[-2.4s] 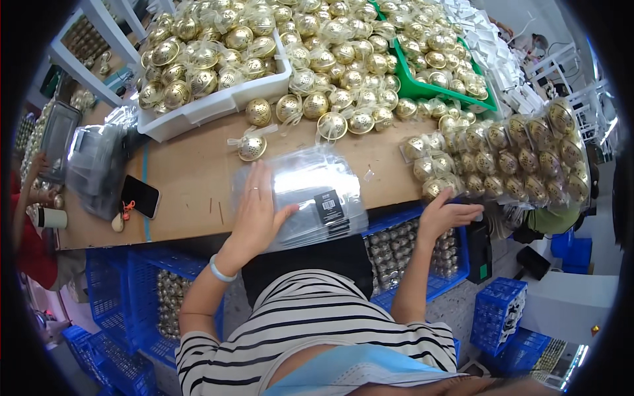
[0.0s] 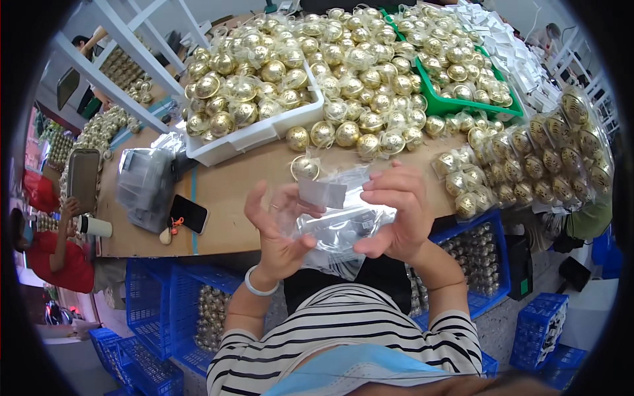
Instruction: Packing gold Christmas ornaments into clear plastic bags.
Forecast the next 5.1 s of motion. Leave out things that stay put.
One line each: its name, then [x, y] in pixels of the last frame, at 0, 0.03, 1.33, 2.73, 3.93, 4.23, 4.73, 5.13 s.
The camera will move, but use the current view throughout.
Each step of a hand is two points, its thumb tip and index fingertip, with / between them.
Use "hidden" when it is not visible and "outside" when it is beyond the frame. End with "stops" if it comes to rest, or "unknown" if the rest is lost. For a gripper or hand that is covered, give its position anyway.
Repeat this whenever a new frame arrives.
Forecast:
clear plastic package with black label: [335, 216] [335, 216] [319, 227] [318, 223] [338, 214] stops
gold ball ornament: hidden hidden hidden hidden [439, 199] [443, 181] [436, 205] [432, 192]
left hand: [315, 245]/[275, 173] [313, 246]/[266, 179] [285, 228]/[294, 226] [346, 255]/[293, 245] [242, 259]/[227, 262] [260, 313]/[249, 313] [259, 305]/[259, 303] [257, 285]/[256, 285]
right hand: [346, 253]/[375, 193] [342, 256]/[367, 197] [336, 236]/[342, 226] [322, 205]/[297, 188] [463, 192]/[451, 178] [473, 171]/[457, 160] [465, 189]/[444, 181] [428, 201]/[438, 181]

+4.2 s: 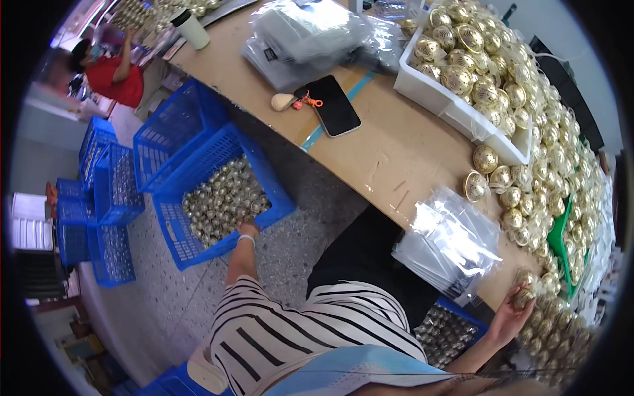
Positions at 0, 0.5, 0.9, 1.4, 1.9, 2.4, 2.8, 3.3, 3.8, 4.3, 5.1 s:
gold ball ornament: [523, 294] [511, 306] [507, 291] [472, 281] [440, 211] [479, 218] stops
gold ball ornament: hidden hidden hidden hidden hidden [481, 93] [541, 245] [491, 278] [450, 249] [458, 249] [458, 249]
gold ball ornament with ribbon: [475, 186] [475, 186] [475, 186] [475, 186] [475, 186] [475, 186] [475, 186] [475, 186] [475, 186] [475, 186] [424, 136]
left hand: [260, 229]/[251, 219] [266, 222]/[267, 220] [287, 208]/[285, 207] [422, 259]/[461, 233] [426, 260]/[459, 233] [431, 263]/[462, 235] [428, 258]/[457, 228] [426, 255]/[458, 226] [427, 261]/[459, 230] [429, 263]/[462, 235] [434, 263]/[463, 233]
right hand: [532, 302]/[530, 284] [521, 309]/[515, 289] [495, 290]/[509, 283] [465, 301]/[476, 276] [443, 249]/[451, 223] [476, 102]/[463, 79] [518, 237]/[542, 223] [463, 281]/[485, 263] [443, 252]/[441, 226] [519, 238]/[517, 238] [411, 144]/[404, 119]

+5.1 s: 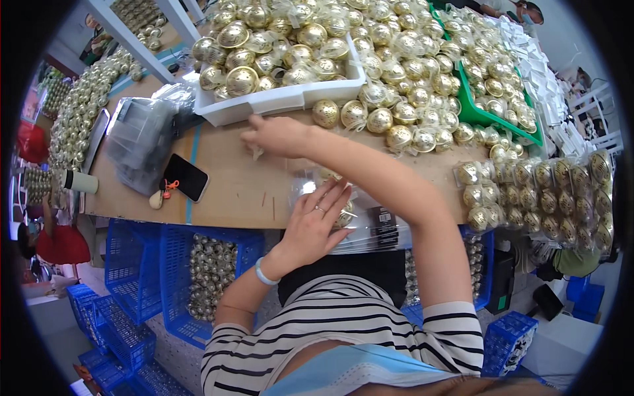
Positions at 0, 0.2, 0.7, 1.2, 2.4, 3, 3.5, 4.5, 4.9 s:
clear plastic package with black label: [349, 210] [351, 202] [358, 198] [350, 200] [355, 199] stops
gold ball ornament with ribbon: [260, 142] [322, 123] [447, 184] [354, 179] [363, 175] stops
gold ball ornament with rim: [424, 141] [424, 141] [424, 141] [424, 141] [424, 141] [432, 145] [449, 179] [365, 208] [352, 207]
left hand: [347, 231]/[349, 190] [345, 232]/[347, 192] [340, 227]/[341, 183] [337, 231]/[357, 199] [342, 231]/[357, 195] [349, 228]/[360, 187] [344, 227]/[360, 185] [344, 233]/[361, 193] [345, 228]/[368, 205]
right hand: [264, 152]/[243, 138] [312, 144]/[308, 110] [430, 194]/[451, 174] [353, 199]/[362, 171] [420, 156]/[430, 135] [415, 154]/[430, 131] [432, 187]/[464, 170] [374, 224]/[368, 194] [422, 194]/[411, 178]

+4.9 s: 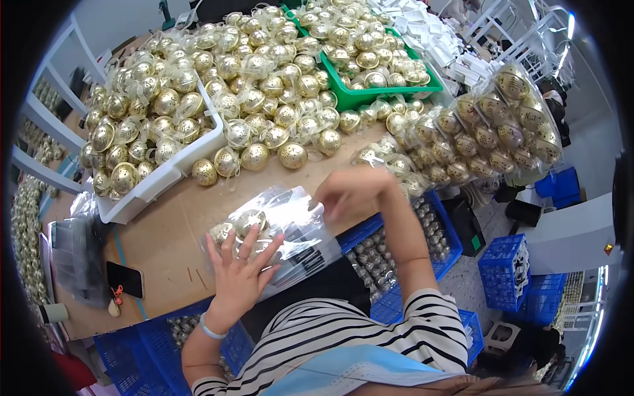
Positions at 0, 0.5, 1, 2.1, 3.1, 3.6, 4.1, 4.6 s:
clear plastic package with black label: [269, 238] [268, 240] [267, 240] [273, 239] [269, 238] [267, 237] [259, 244] [267, 257]
gold ball ornament: hidden [335, 55] [313, 114] [321, 212] [280, 212] [280, 210] [238, 244] [248, 262]
gold ball ornament: hidden hidden hidden [334, 164] [332, 202] [291, 240] [274, 246] [285, 256]
left hand: [274, 269]/[281, 242] [278, 272]/[284, 247] [278, 268]/[284, 241] [276, 264]/[279, 225] [275, 266]/[282, 228] [273, 264]/[279, 219] [283, 277]/[204, 247] [268, 283]/[242, 268]
right hand: [331, 204]/[314, 194] [344, 66]/[341, 45] [306, 120]/[317, 97] [315, 227]/[326, 193] [334, 211]/[341, 184] [313, 236]/[294, 221] [291, 272]/[275, 242] [269, 217]/[239, 202]

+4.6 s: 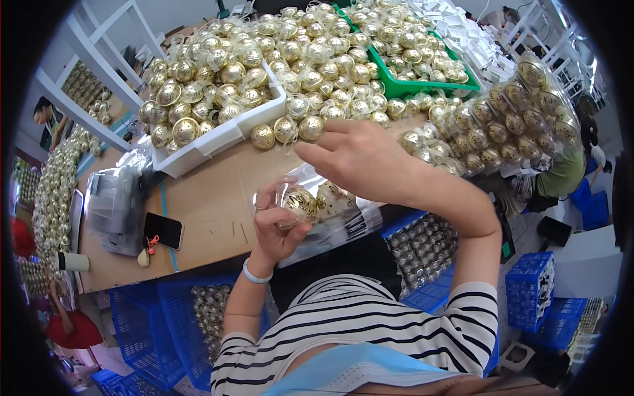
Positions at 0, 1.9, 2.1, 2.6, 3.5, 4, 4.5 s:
clear plastic package with black label: [317, 200] [311, 206] [312, 201] [297, 170] [413, 170] [435, 144] [434, 153]
gold ball ornament: [299, 204] [307, 209] [309, 201] [306, 186] hidden hidden hidden
gold ball ornament: [335, 198] hidden hidden [344, 175] hidden hidden hidden
left hand: [314, 228]/[291, 210] [292, 216]/[274, 216] [292, 213]/[276, 215] [339, 223]/[318, 225] [463, 176]/[474, 147] [545, 366]/outside [556, 377]/outside
right hand: [325, 164]/[301, 146] [334, 217]/[330, 198] [333, 206]/[335, 194] [345, 192]/[349, 184] [436, 187]/[450, 157] [470, 182]/[496, 178] [375, 188]/[379, 165]

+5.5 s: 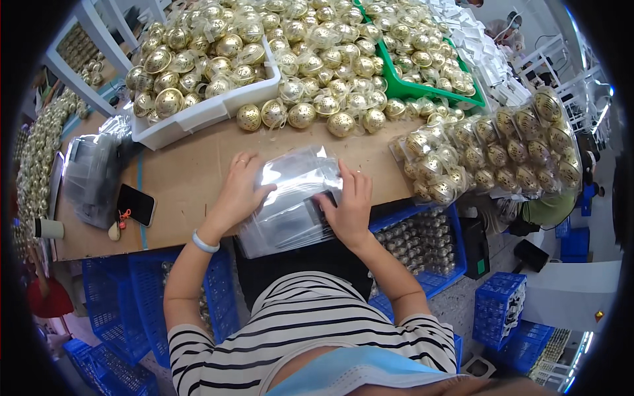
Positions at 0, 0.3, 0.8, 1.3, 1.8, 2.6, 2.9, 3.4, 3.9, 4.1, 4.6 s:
clear plastic package with black label: [292, 196] [293, 196] [294, 195] [291, 195] [279, 218] [272, 227] [270, 235] [262, 243] [278, 239] [254, 223] [229, 194]
left hand: [272, 186]/[261, 161] [271, 188]/[265, 174] [299, 226]/[296, 185] [300, 205]/[271, 165] [260, 237]/[233, 199] [246, 242]/[245, 213] [220, 212]/[229, 209] [269, 270]/[197, 238] [300, 267]/[255, 268] [289, 239]/[258, 266] [264, 246]/[259, 248]
right hand: [318, 194]/[340, 166] [337, 195]/[333, 178] [338, 195]/[344, 179] [314, 202]/[334, 174] [292, 251]/[313, 219] [291, 228]/[283, 196] [279, 205]/[283, 200] [279, 231]/[282, 214] [292, 236]/[297, 216] [296, 236]/[298, 220] [296, 209]/[295, 209]

